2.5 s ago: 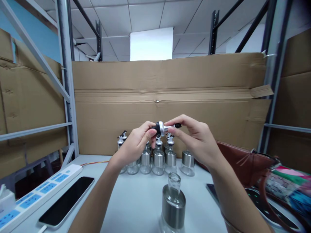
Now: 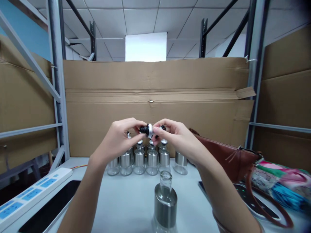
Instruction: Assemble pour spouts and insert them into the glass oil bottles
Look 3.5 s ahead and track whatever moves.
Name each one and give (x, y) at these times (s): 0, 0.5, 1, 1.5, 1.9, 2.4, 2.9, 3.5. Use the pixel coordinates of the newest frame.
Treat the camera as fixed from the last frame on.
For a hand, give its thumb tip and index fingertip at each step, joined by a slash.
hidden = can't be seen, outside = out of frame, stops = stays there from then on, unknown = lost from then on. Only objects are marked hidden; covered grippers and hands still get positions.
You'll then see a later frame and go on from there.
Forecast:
black and silver pour spout: (150, 131) (150, 134) (151, 137) (151, 137) (152, 136) (150, 135) (151, 137) (149, 136)
left hand: (143, 133)/(148, 129) (146, 139)/(146, 137) (149, 141)/(151, 135) (149, 144)/(145, 147) (147, 145)/(143, 146) (146, 143)/(142, 145) (147, 145)/(142, 146) (145, 141)/(140, 143)
right hand: (151, 128)/(154, 130) (149, 137)/(147, 135) (154, 143)/(149, 139) (156, 144)/(149, 136) (155, 144)/(149, 135) (155, 144)/(150, 135) (155, 146)/(151, 137) (152, 143)/(149, 136)

